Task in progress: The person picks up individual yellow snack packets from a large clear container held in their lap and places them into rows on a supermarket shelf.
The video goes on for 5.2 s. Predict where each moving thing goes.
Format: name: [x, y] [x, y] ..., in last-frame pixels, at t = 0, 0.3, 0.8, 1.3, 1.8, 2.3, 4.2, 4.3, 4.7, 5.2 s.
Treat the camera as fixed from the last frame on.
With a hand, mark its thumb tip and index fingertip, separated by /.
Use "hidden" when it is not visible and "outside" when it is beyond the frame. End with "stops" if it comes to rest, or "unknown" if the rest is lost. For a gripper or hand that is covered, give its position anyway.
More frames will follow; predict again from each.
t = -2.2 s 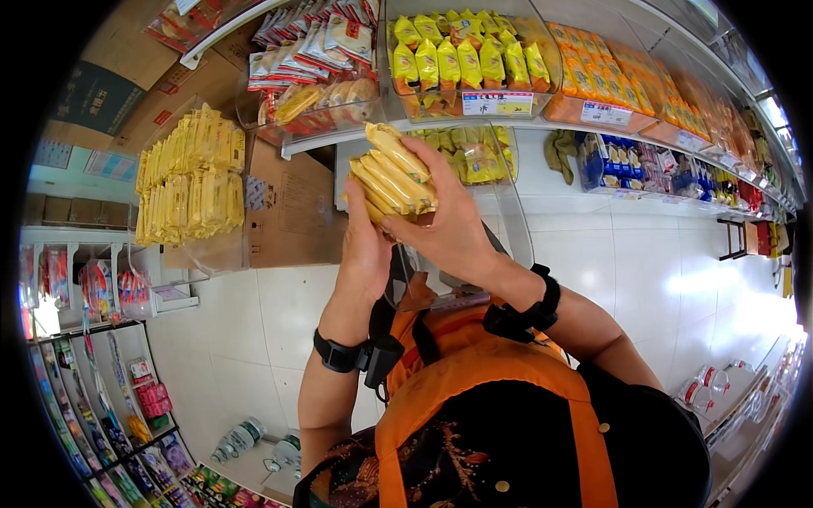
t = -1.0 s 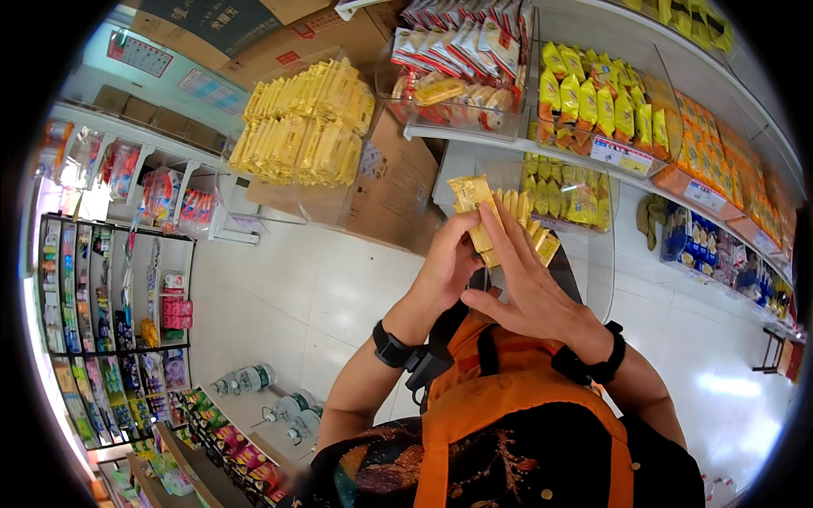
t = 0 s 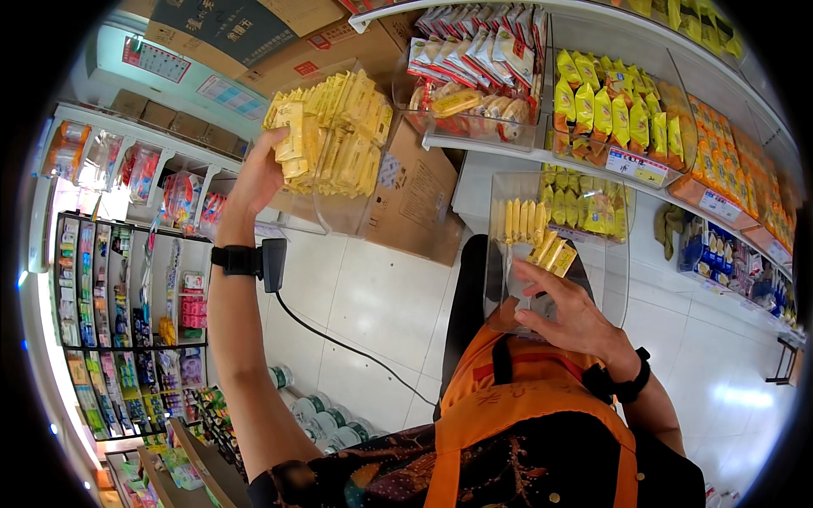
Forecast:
bunch of yellow snack packets: [293, 142] [310, 142] [314, 139] [312, 136] [263, 133] [307, 155] [305, 149] [306, 148] [300, 149] [310, 149]
left hand: [282, 125]/[301, 122] [302, 127]/[310, 125] [317, 128]/[313, 132] [322, 132]/[308, 146] [276, 118]/[280, 124] [334, 165]/[317, 167] [334, 164]/[314, 166] [335, 164]/[315, 166] [313, 150]/[315, 152] [326, 152]/[324, 154]
right hand: [522, 317]/[522, 261] [520, 324]/[516, 276] [525, 323]/[516, 280] [527, 322]/[522, 284] [534, 317]/[530, 284] [536, 317]/[530, 285] [547, 314]/[542, 292] stops

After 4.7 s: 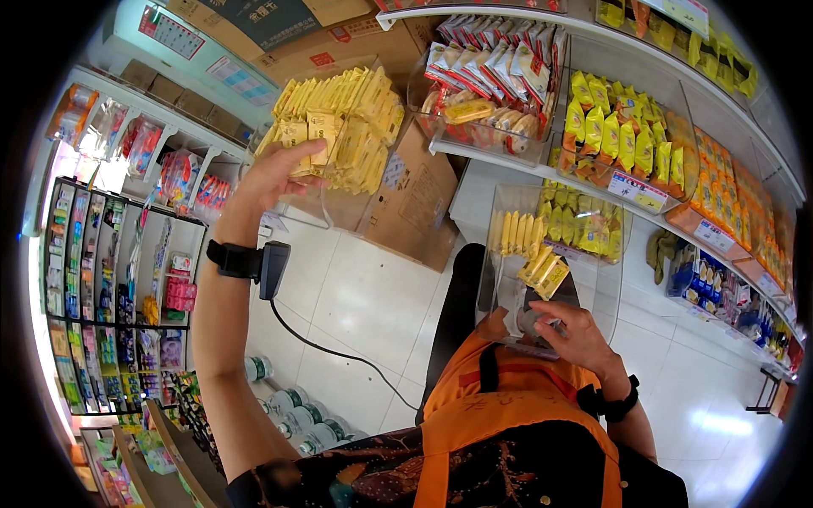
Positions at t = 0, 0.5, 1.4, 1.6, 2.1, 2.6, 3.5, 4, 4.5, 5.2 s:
bunch of yellow snack packets: [310, 140] [319, 141] [299, 135] [301, 139] [308, 140] [309, 175] [258, 123] [255, 117] [259, 145] [258, 182]
left hand: [323, 142]/[323, 145] [336, 146]/[332, 147] [305, 141]/[298, 145] [308, 144]/[301, 148] [318, 147]/[309, 151] [314, 177]/[318, 170] [259, 123]/[265, 120] [261, 115]/[265, 118] [263, 141]/[265, 144] [258, 185]/[241, 193]
right hand: [540, 327]/[537, 307] [542, 327]/[539, 307] [541, 326]/[538, 307] [542, 326]/[538, 307] [540, 327]/[538, 307] [549, 322]/[546, 301] [549, 325]/[545, 306] [556, 328]/[554, 308] [543, 314]/[539, 293] [554, 322]/[550, 302]

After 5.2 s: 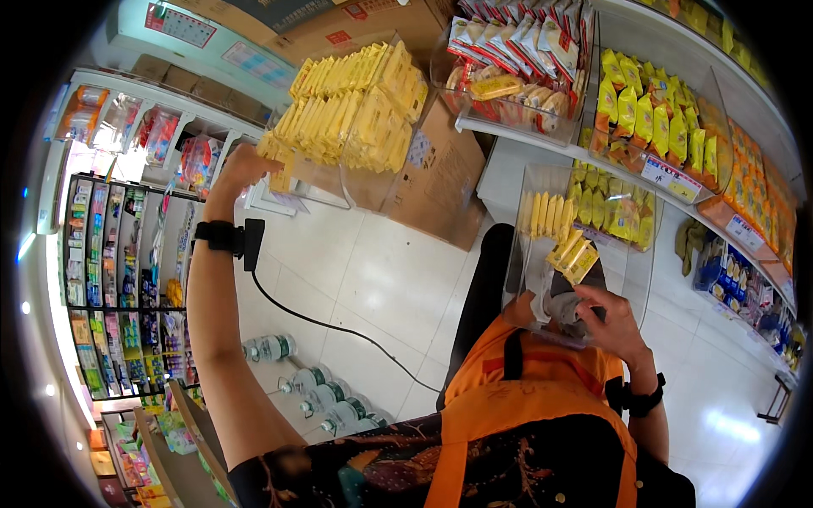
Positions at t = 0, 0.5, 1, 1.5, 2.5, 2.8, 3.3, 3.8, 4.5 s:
bunch of yellow snack packets: [278, 163] [292, 168] [300, 169] [270, 166] [294, 180] [290, 171] [322, 177] stops
small stack of yellow snack packets: [573, 257] [573, 257] [573, 257] [573, 257] [573, 257] [576, 255] [569, 249] [564, 236] [572, 246]
left hand: [278, 165]/[261, 174] [295, 171]/[283, 177] [301, 172]/[286, 168] [262, 144]/[276, 159] [295, 169]/[283, 164] [289, 165]/[279, 161] [511, 217]/[512, 199] [570, 215]/[545, 199] [580, 234]/[550, 192]
right hand: [581, 310]/[578, 289] [584, 313]/[580, 293] [581, 312]/[576, 294] [583, 313]/[580, 295] [580, 309]/[578, 291] [576, 283]/[586, 266] [564, 264]/[598, 232] [543, 254]/[578, 225] [565, 265]/[589, 236]

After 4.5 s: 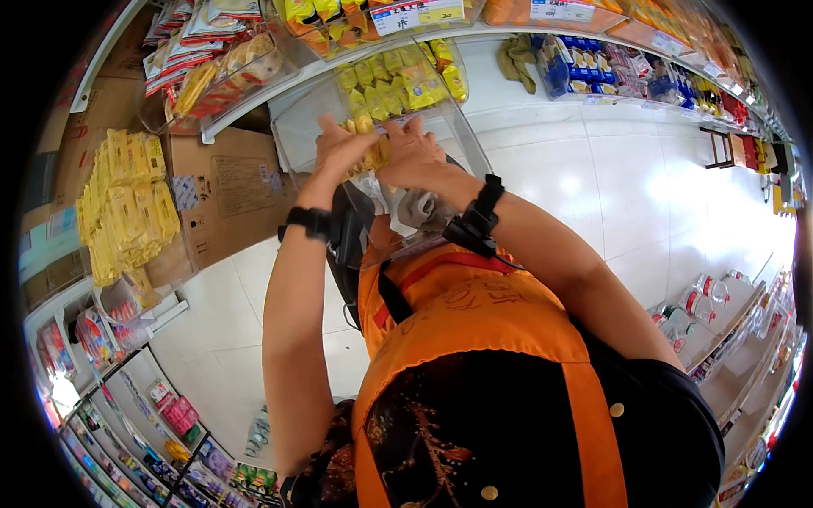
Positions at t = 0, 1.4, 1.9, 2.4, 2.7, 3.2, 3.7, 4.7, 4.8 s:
bunch of yellow snack packets: [357, 142] [96, 303] [130, 303] [139, 289] [163, 275] [155, 281] [153, 279] [162, 279] [162, 275]
small stack of yellow snack packets: [379, 151] [388, 140] [394, 165] [390, 167] [394, 168] [408, 166] [412, 165] [406, 174] [403, 175]
left hand: [379, 134]/[331, 120] [87, 294]/[80, 278] [133, 284]/[130, 290] [139, 263]/[143, 258] [162, 254]/[144, 255] [151, 263]/[141, 279] [149, 269]/[142, 273] [158, 272]/[149, 260] [157, 269]/[146, 255]
right hand: [384, 173]/[393, 128] [388, 152]/[374, 99] [399, 181]/[378, 123] [393, 184]/[370, 134] [395, 184]/[374, 133] [408, 181]/[386, 132] [410, 180]/[390, 129] [408, 190]/[386, 143] [404, 192]/[383, 145]

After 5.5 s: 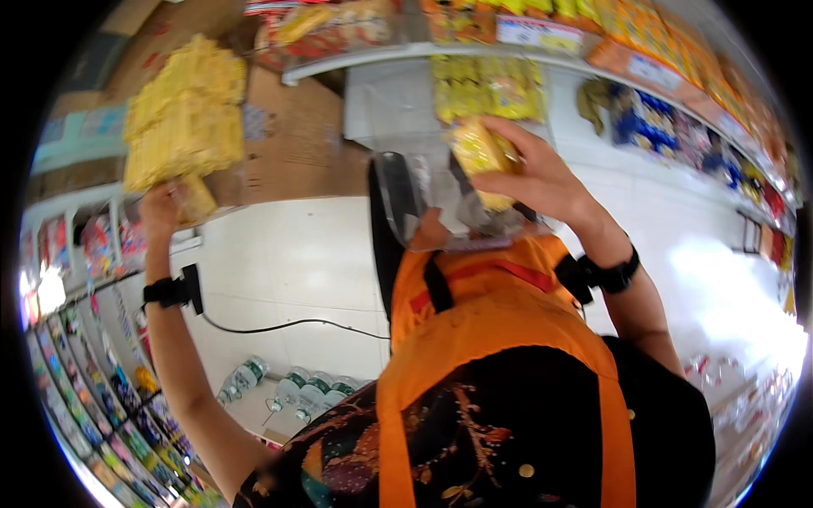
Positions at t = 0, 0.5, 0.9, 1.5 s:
small stack of yellow snack packets: [483, 160] [486, 158] [479, 155] [484, 143]
left hand: [179, 188]/[178, 187] [201, 176]/[185, 170] [194, 178]/[183, 178] [211, 178]/[189, 165]
right hand: [478, 179]/[477, 126] [480, 176]/[474, 121] [472, 173]/[468, 114] [474, 164]/[476, 101]

